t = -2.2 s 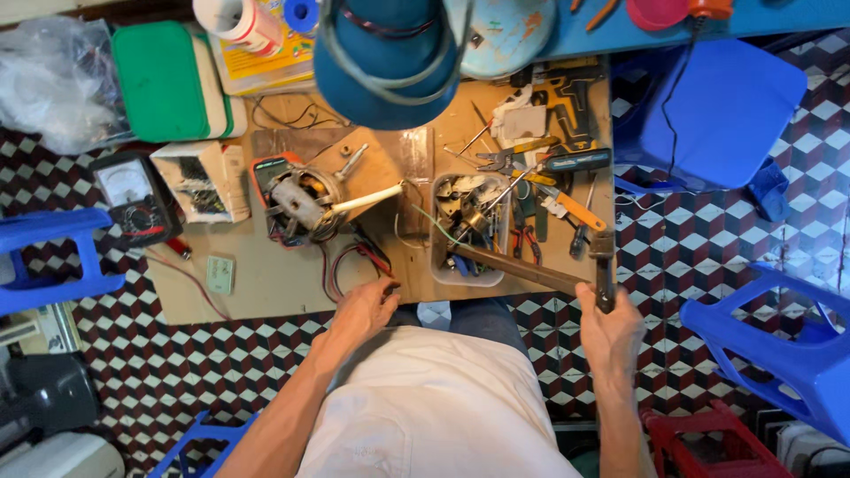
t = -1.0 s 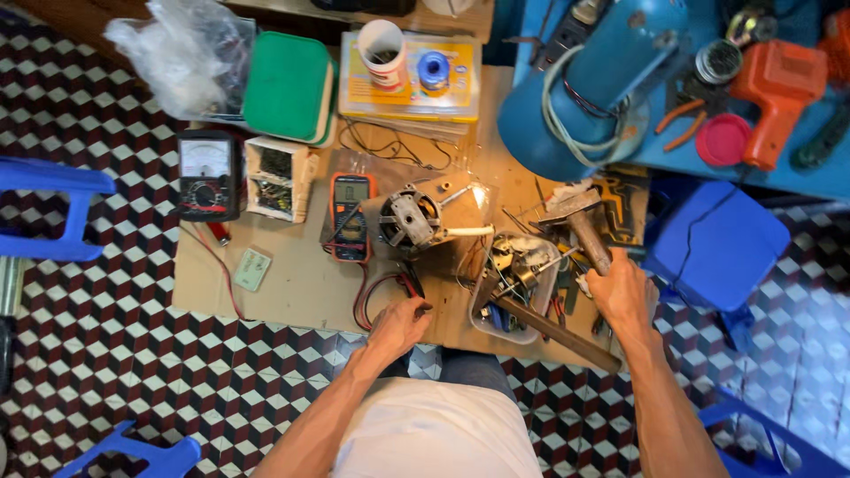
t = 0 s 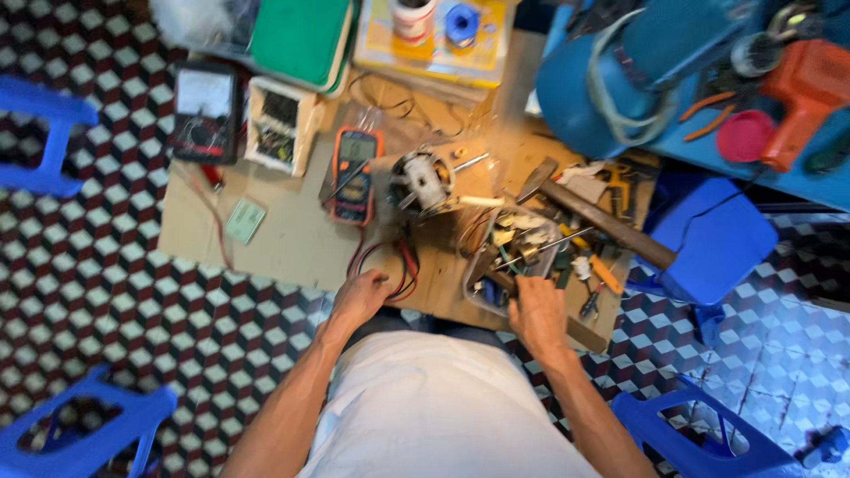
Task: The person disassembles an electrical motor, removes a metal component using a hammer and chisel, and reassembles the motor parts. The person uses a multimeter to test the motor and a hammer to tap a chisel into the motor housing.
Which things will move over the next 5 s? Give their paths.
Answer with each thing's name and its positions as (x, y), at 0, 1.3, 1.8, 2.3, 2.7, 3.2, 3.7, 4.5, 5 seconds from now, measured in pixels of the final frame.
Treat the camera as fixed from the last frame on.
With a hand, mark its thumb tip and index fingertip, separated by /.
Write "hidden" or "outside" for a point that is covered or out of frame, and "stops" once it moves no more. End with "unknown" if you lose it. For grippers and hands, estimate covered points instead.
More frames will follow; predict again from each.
hammer with dark gray handle: (529, 305) (547, 378) (548, 395) (549, 385) (570, 397) (590, 375) (567, 374) (513, 372) (487, 301)
thin metal chisel: hidden hidden hidden hidden hidden (496, 256) (474, 353) (450, 316) (401, 255)
left hand: (387, 284)/(381, 276) (407, 273)/(411, 253) (404, 289)/(421, 260) (427, 281)/(428, 269) (506, 272)/(499, 272) (507, 270)/(493, 276) (464, 362)/(472, 344) (430, 328)/(443, 310) (386, 266)/(403, 242)
right hand: (512, 302)/(517, 277) (540, 360)/(538, 360) (549, 367)/(541, 367) (550, 357)/(543, 354) (565, 366)/(554, 373) (576, 349)/(573, 352) (543, 349)/(553, 334) (489, 327)/(494, 325) (428, 240)/(449, 223)

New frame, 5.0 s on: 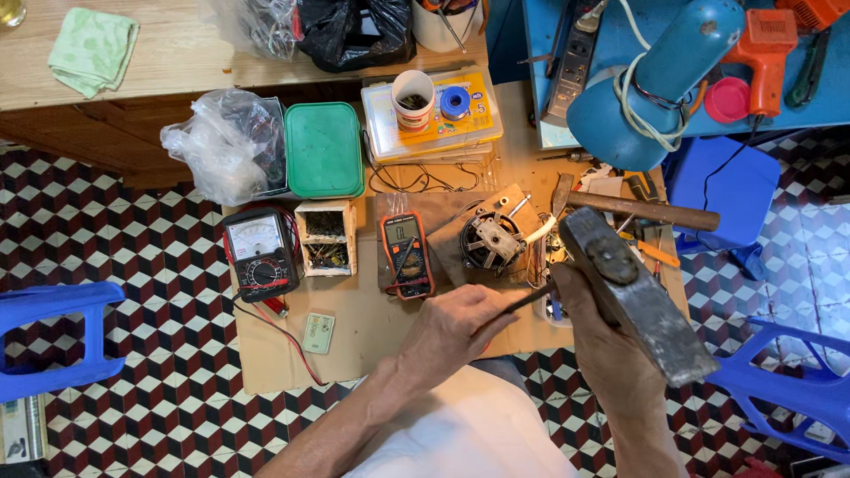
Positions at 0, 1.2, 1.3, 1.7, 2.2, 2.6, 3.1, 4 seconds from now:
hammer with dark gray handle: (614, 312) (545, 361) (543, 360) (543, 360) (535, 358) (535, 362) (541, 358) (539, 344)
thin metal chisel: (523, 303) (422, 189) (419, 189) (408, 196) (410, 192) (440, 207) (427, 222) (414, 219)
left hand: (514, 317)/(520, 292) (464, 220)/(462, 211) (460, 219)/(459, 212) (453, 217)/(446, 214) (455, 218)/(450, 211) (474, 235)/(471, 207) (463, 243)/(459, 223) (457, 238)/(453, 225)
right hand: (562, 279)/(573, 260) (518, 349)/(521, 350) (517, 347)/(520, 349) (517, 346)/(521, 348) (509, 348)/(511, 351) (510, 349)/(511, 350) (515, 344)/(517, 349) (510, 325)/(524, 314)

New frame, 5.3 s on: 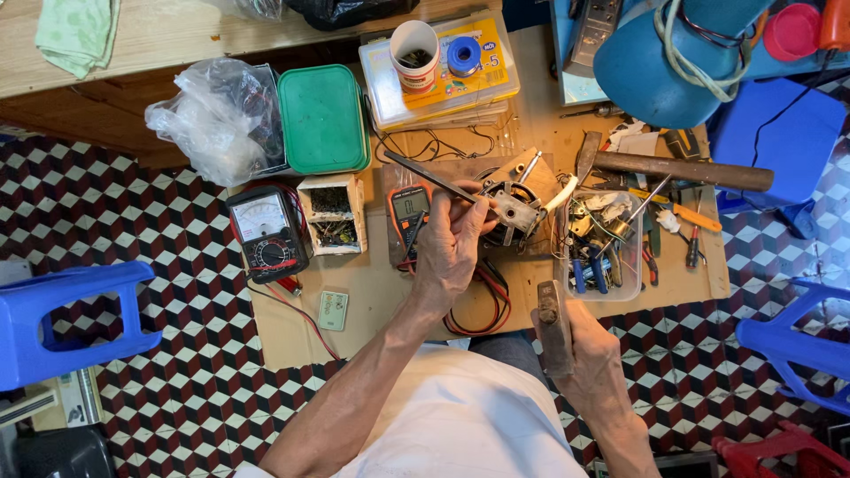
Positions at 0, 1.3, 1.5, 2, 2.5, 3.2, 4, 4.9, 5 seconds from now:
hammer with dark gray handle: (568, 343) (553, 348) (555, 343) (643, 312) (586, 254) (677, 283) (619, 328) (604, 328) (603, 328)
thin metal chisel: (433, 178) (436, 191) (442, 193) (478, 199) (472, 197) (463, 194) (458, 190) (465, 193) (466, 193)
left hand: (481, 208)/(479, 192) (483, 216)/(482, 199) (485, 217)/(485, 201) (500, 222)/(498, 203) (488, 238)/(502, 216) (497, 216)/(494, 200) (497, 217)/(496, 199) stops
right hand: (542, 322)/(549, 317) (523, 338)/(535, 336) (528, 335)/(540, 325) (607, 299)/(630, 264) (565, 277)/(580, 214) (626, 264)/(665, 220) (591, 317)/(605, 291) (578, 320)/(593, 295) (577, 319)/(590, 297)

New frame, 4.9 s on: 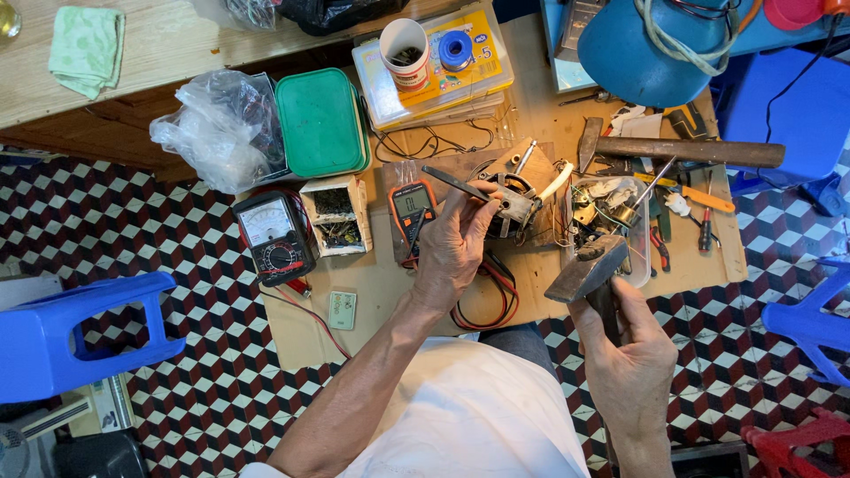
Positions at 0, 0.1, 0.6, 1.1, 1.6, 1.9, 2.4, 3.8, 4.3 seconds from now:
hammer with dark gray handle: (604, 313) (603, 314) (602, 315) (660, 251) (585, 206) (584, 208) (581, 213) (648, 223) (632, 219)
thin metal chisel: (457, 185) (457, 185) (463, 184) (490, 182) hidden hidden hidden (462, 178) (466, 180)
right hand: (577, 306)/(592, 281) (575, 305)/(589, 283) (576, 307)/(590, 282) (612, 244)/(649, 191) (542, 217)/(559, 159) (543, 222)/(562, 167) (546, 225)/(567, 169) (604, 218)/(635, 158) (590, 214)/(622, 154)

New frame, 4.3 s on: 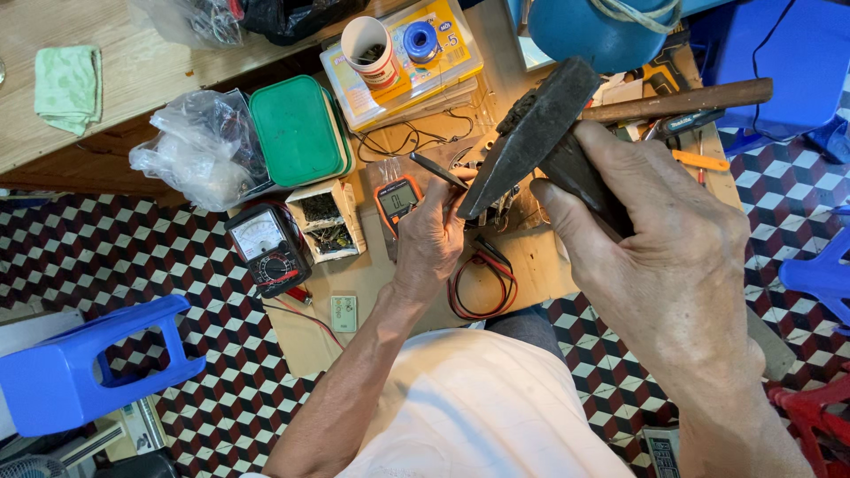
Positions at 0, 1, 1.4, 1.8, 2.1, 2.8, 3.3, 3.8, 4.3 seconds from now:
hammer with dark gray handle: (591, 193) (580, 189) (559, 180) (576, 178) (573, 179) (572, 182) (573, 181) (555, 180) (561, 188)
thin metal chisel: (440, 171) (449, 170) (449, 151) (444, 154) (438, 153) (437, 158) (444, 156) hidden hidden
left hand: (472, 195)/(469, 175) (463, 208)/(464, 191) (477, 195)/(474, 179) (472, 196)/(462, 180) (477, 194)/(460, 186) (475, 194)/(459, 191) (478, 192)/(462, 193) (489, 193)/(478, 176) (488, 192)/(476, 173)
right hand: (549, 192)/(572, 126) (538, 194)/(561, 131) (517, 195)/(535, 129) (536, 186)/(557, 122) (535, 188)/(557, 122) (529, 186)/(552, 122) (529, 189)/(551, 128) (523, 195)/(535, 149) (525, 206)/(545, 144)

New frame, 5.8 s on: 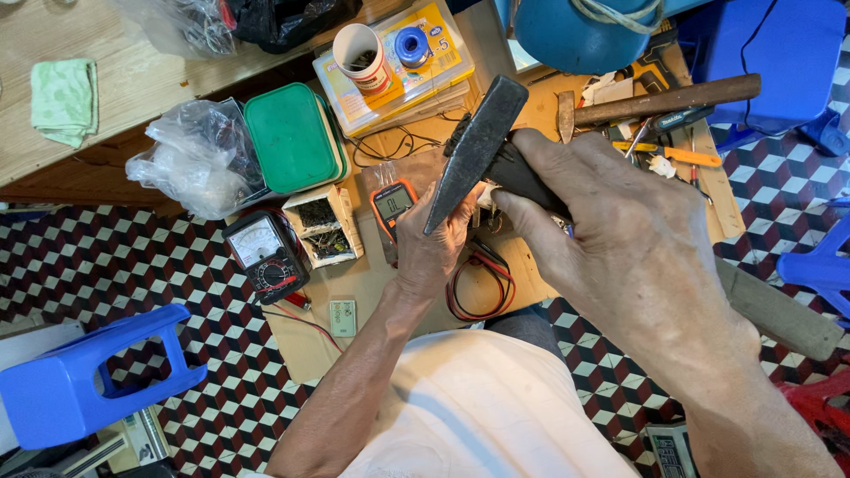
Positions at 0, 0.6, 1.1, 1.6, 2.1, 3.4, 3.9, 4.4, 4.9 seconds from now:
hammer with dark gray handle: (542, 189) (561, 185) (557, 189) (552, 189) (552, 190) (591, 194) (585, 195) (551, 202) (502, 221)
thin metal chisel: hidden (423, 160) (411, 185) (412, 194) (410, 185) (418, 179) (420, 181) (438, 186) hidden
left hand: (480, 195)/(470, 178) (461, 196)/(453, 176) (458, 205)/(455, 176) (459, 207)/(451, 180) (461, 204)/(451, 178) (459, 196)/(455, 177) (461, 198)/(455, 177) (466, 210)/(463, 191) (470, 216)/(466, 195)
right hand: (505, 208)/(521, 141) (523, 199)/(541, 137) (520, 204)/(534, 139) (514, 204)/(533, 140) (514, 205)/(530, 145) (555, 198)/(572, 174) (549, 199)/(565, 178) (514, 212)/(535, 165) (479, 246)/(492, 167)

